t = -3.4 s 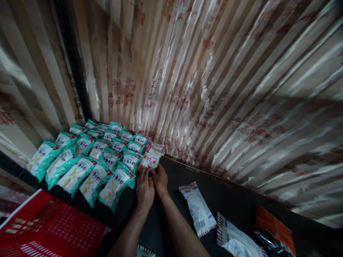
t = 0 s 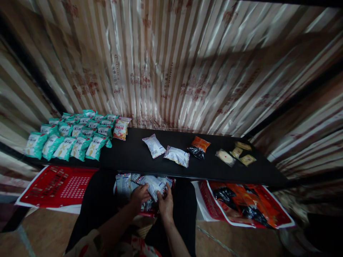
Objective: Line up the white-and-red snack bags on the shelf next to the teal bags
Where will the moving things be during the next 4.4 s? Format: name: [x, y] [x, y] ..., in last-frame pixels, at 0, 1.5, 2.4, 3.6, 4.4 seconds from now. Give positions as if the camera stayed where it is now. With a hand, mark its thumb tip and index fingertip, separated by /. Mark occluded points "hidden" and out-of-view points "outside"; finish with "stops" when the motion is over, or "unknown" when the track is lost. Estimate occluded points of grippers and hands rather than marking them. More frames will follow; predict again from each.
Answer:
white-and-red snack bag: [154, 186] [138, 190] [133, 180] [133, 176] [136, 180]
right hand: [159, 191]/[166, 183] [147, 195]/[147, 190] [142, 177]/[147, 174] [138, 171]/[141, 172] [138, 172]/[141, 174]

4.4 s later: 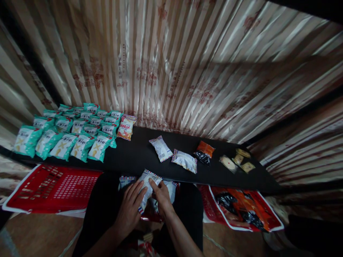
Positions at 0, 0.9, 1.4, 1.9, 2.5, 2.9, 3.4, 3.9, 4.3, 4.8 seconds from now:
white-and-red snack bag: [147, 187] [149, 195] [145, 200] [145, 195] [146, 191] [144, 184] [143, 173] [136, 168] [137, 162] [135, 154]
left hand: [137, 205]/[148, 189] [135, 205]/[150, 193] [145, 199]/[149, 192] [146, 195]/[145, 191] [144, 182]/[142, 174] [143, 179]/[142, 174] [139, 181]/[138, 174] [132, 173]/[132, 169] [129, 169]/[130, 164] [126, 162]/[127, 158]
right hand: [151, 178]/[151, 180] [153, 184]/[155, 176] [148, 203]/[145, 185] [146, 200]/[144, 189] [151, 187]/[147, 181] [150, 178]/[145, 176] [148, 169]/[144, 169] [138, 173]/[138, 171] [137, 167]/[138, 167] [133, 161]/[135, 160]

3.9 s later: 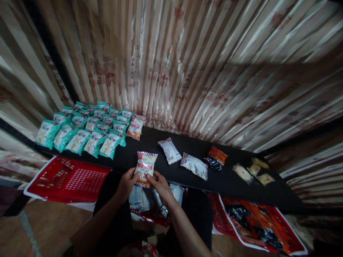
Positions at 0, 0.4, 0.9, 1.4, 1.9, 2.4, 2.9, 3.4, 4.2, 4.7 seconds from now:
white-and-red snack bag: [145, 168] [147, 163] [144, 155] [141, 146] [137, 141] [137, 138] [134, 136] stops
left hand: [141, 173]/[141, 169] [139, 169]/[138, 164] [136, 162]/[136, 158] [130, 153]/[132, 149] [129, 151]/[129, 143] [130, 151]/[131, 143] [130, 150]/[130, 142] [129, 151]/[130, 142] [130, 151]/[130, 144] [131, 153]/[133, 147]
right hand: [148, 175]/[147, 172] [147, 168]/[146, 168] [142, 161]/[144, 160] [139, 152]/[141, 150] [136, 147]/[138, 144] [136, 144]/[138, 143] [134, 142]/[137, 140] [133, 141]/[136, 140] [135, 143]/[139, 140] [136, 147]/[140, 143]

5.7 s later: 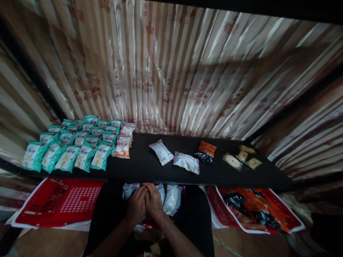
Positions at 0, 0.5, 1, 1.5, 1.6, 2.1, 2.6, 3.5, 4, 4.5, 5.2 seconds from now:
white-and-red snack bag: [130, 191] [133, 194] [139, 197] [145, 205] [146, 206] [148, 208] [146, 204] [139, 195] [138, 196] [141, 195] [143, 198]
left hand: [143, 197]/[149, 190] [137, 204]/[134, 191] [135, 206]/[133, 196] [136, 206]/[132, 196] [138, 204]/[133, 195] [143, 203]/[142, 201] [142, 201]/[139, 202] [134, 197]/[133, 195] [132, 200]/[132, 196] [138, 205]/[137, 202] [138, 207]/[127, 196]
right hand: [148, 192]/[142, 185] [157, 202]/[152, 196] [143, 205]/[143, 199] [150, 204]/[149, 197] [151, 204]/[148, 197] [153, 202]/[148, 198] [153, 196]/[151, 190] [146, 200]/[148, 192] [146, 200]/[148, 193] [152, 192]/[153, 191] [154, 192]/[154, 190]

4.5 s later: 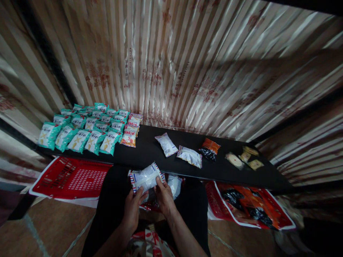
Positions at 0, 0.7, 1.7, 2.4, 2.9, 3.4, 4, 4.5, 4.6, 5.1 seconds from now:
white-and-red snack bag: [147, 179] [148, 182] [152, 187] [153, 190] [152, 191] [148, 192] [146, 188] [145, 181] [145, 180] [145, 169]
left hand: [143, 187]/[142, 186] [143, 190]/[133, 179] [150, 203]/[152, 188] [148, 203]/[151, 189] [148, 196]/[150, 186] [148, 191]/[151, 184] [145, 181]/[146, 180] [140, 173]/[140, 169] stops
right hand: [157, 178]/[157, 178] [158, 178]/[158, 177] [158, 177]/[158, 181] [158, 177]/[156, 184] [158, 178]/[159, 175] [155, 180]/[150, 186] [148, 187]/[146, 184] [148, 178]/[146, 177] [148, 176]/[145, 175] [149, 164]/[144, 167]

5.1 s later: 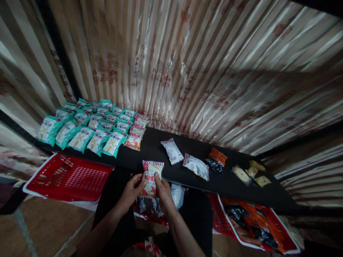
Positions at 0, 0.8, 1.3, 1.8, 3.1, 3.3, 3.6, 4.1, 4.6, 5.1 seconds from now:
white-and-red snack bag: [151, 178] [145, 161] [141, 151] [135, 143] [132, 140] [132, 140] [132, 140] [131, 140] [132, 140] [133, 142]
left hand: [147, 182]/[147, 176] [138, 168]/[139, 161] [133, 158]/[132, 152] [132, 159]/[132, 149] [133, 160]/[132, 147] [133, 160]/[132, 147] [133, 160]/[133, 147] [133, 160]/[133, 148] [134, 159]/[134, 148] [136, 164]/[142, 160]
right hand: [156, 174]/[150, 176] [147, 165]/[145, 162] [140, 155]/[141, 154] [136, 149]/[137, 147] [134, 147]/[137, 142] [135, 147]/[141, 141] [136, 147]/[141, 141] [135, 147]/[141, 140] [137, 150]/[142, 143] [148, 164]/[148, 159]

